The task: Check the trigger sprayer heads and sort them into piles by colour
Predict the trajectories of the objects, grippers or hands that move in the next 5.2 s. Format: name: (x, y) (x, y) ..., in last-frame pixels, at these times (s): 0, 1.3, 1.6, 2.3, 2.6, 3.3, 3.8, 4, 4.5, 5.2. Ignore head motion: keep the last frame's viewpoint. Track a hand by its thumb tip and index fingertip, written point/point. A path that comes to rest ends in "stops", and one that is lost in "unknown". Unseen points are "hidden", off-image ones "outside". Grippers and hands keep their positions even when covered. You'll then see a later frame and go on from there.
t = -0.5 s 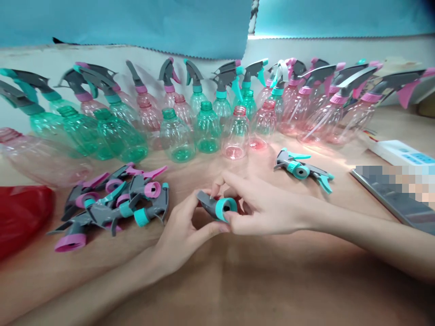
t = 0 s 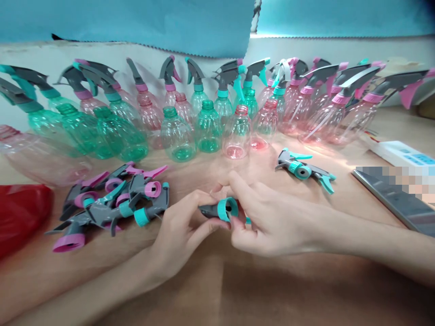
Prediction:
grey and teal trigger sprayer head: (224, 210) (221, 215) (223, 217) (221, 215) (220, 215) (220, 216) (219, 215) (218, 215) (219, 219) (219, 215)
left hand: (223, 218)/(220, 211) (220, 220)/(224, 207) (223, 223)/(224, 211) (217, 222)/(219, 210) (219, 222)/(220, 208) (217, 220)/(219, 208) (219, 220)/(219, 209) (218, 219)/(219, 209) (224, 226)/(222, 218) (225, 225)/(231, 197)
right hand: (237, 224)/(222, 204) (244, 206)/(240, 207) (240, 211)/(238, 207) (233, 209)/(241, 206) (230, 207)/(242, 208) (236, 208)/(237, 222) (240, 207)/(234, 219) (237, 207)/(232, 215) (233, 216)/(231, 227) (231, 216)/(235, 215)

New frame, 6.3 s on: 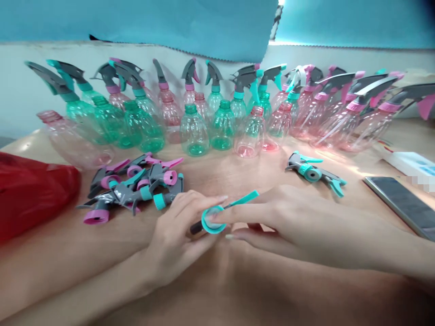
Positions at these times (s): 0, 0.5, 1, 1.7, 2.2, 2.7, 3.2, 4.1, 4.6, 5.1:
grey and teal trigger sprayer head: (213, 219) (118, 171) (134, 190) (128, 184) stops
grey and teal trigger sprayer head: (296, 164) (296, 164) (296, 164) (291, 163) (286, 163) (248, 176) (235, 189) (241, 206) (236, 205) (239, 203)
grey and teal trigger sprayer head: (322, 176) (322, 176) (322, 176) (307, 175) (296, 174) (287, 191) (266, 174) (272, 174) stops
left hand: (223, 226)/(228, 202) (113, 181)/(112, 162) (112, 208)/(127, 188) (227, 230)/(236, 231) (281, 187)/(288, 186) (264, 197)/(264, 190) (241, 202)/(255, 195) (251, 213)/(254, 201) (247, 210)/(254, 199) (244, 209)/(248, 196)
right hand: (240, 233)/(213, 230) (202, 250)/(182, 252) (202, 241)/(192, 242) (285, 183)/(280, 171) (291, 188)/(285, 156) (269, 212)/(265, 166) (261, 170)/(257, 164) (263, 233)/(260, 225) (254, 228)/(250, 217) (258, 216)/(250, 206)

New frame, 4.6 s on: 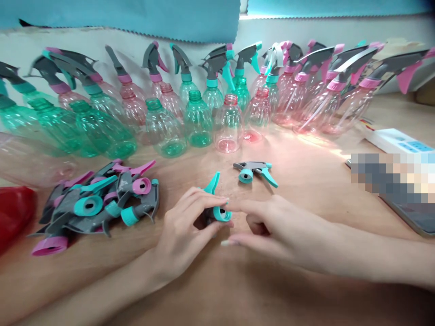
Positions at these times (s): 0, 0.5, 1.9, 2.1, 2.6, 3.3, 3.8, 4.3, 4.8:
grey and teal trigger sprayer head: (217, 209) (225, 203) (233, 212) (236, 216) (242, 213) (237, 211) (233, 212) (230, 206) (228, 210)
left hand: (225, 218)/(230, 205) (222, 216)/(225, 202) (232, 228)/(239, 211) (234, 230)/(241, 216) (225, 226)/(236, 220) (228, 223)/(239, 214) (229, 223)/(238, 212) (229, 222)/(232, 209) (230, 226)/(233, 208)
right hand: (231, 240)/(229, 225) (235, 225)/(228, 212) (247, 218)/(260, 234) (241, 226)/(259, 230) (245, 230)/(253, 236) (245, 220)/(244, 218) (246, 228)/(243, 235) (254, 227)/(266, 242) (241, 215)/(257, 221)

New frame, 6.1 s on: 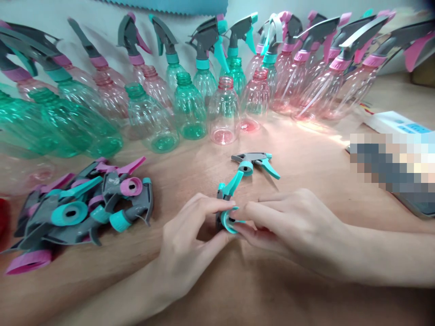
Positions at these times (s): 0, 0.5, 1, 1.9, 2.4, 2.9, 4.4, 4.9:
grey and teal trigger sprayer head: (228, 216) (229, 220) (228, 218) (229, 215) (163, 209) (58, 207) (83, 200) (83, 200)
grey and teal trigger sprayer head: (252, 163) (252, 163) (252, 163) (252, 163) (252, 163) (244, 167) (218, 237) (208, 245)
left hand: (233, 225)/(235, 210) (232, 230)/(234, 214) (235, 230)/(234, 212) (233, 225)/(235, 209) (171, 214)/(170, 190) (66, 211)/(58, 192) (224, 247)/(225, 231) (218, 248)/(209, 242)
right hand: (246, 217)/(253, 231) (243, 221)/(247, 234) (244, 229)/(236, 229) (242, 231)/(234, 221) (243, 240)/(238, 241) (240, 192)/(236, 177) (243, 223)/(241, 226) outside/(227, 299)

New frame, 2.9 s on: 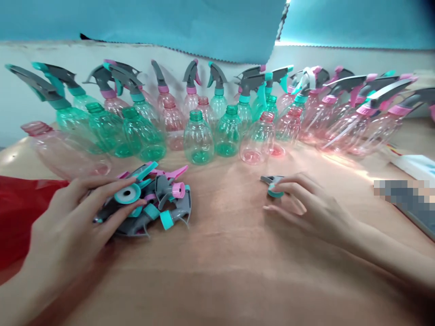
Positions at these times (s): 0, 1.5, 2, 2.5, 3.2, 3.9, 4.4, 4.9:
grey and teal trigger sprayer head: (126, 195) (148, 191) stops
grey and teal trigger sprayer head: (275, 186) (257, 250) (250, 256) (248, 253) (247, 253) (248, 249) (250, 238) (257, 243)
left hand: (132, 199)/(128, 183) (265, 257)/(270, 241) (263, 256)/(259, 247) (253, 249)/(253, 245) (261, 252)/(251, 251) (266, 254)/(261, 242) (255, 249)/(259, 234) (259, 250)/(273, 230)
right hand: (275, 208)/(274, 194) (298, 234)/(291, 237) outside/(293, 295) unknown

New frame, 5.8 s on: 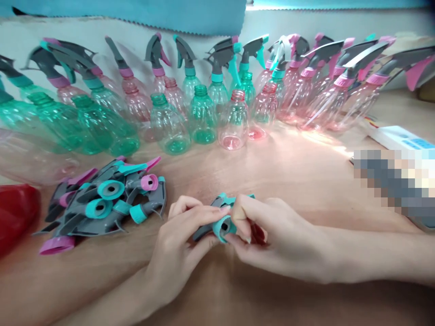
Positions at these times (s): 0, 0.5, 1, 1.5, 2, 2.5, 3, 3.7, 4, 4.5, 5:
grey and teal trigger sprayer head: (222, 226) (224, 226) (221, 228) (221, 229) (221, 228) (220, 220) (217, 220) (216, 218) (218, 223) (219, 222) (220, 225)
left hand: (219, 230)/(230, 216) (221, 232)/(230, 218) (219, 232)/(230, 223) (225, 236)/(234, 232) (220, 232)/(229, 223) (219, 226)/(223, 211) (218, 225)/(222, 212) (217, 223)/(220, 211) (216, 228)/(223, 214) stops
right hand: (244, 238)/(250, 239) (251, 247)/(261, 257) (255, 246)/(252, 252) (250, 248)/(250, 262) (257, 245)/(252, 250) (240, 229)/(242, 242) (235, 221)/(231, 226) (232, 217)/(232, 224) (234, 215)/(229, 225) (237, 224)/(236, 226) (234, 228)/(230, 224)

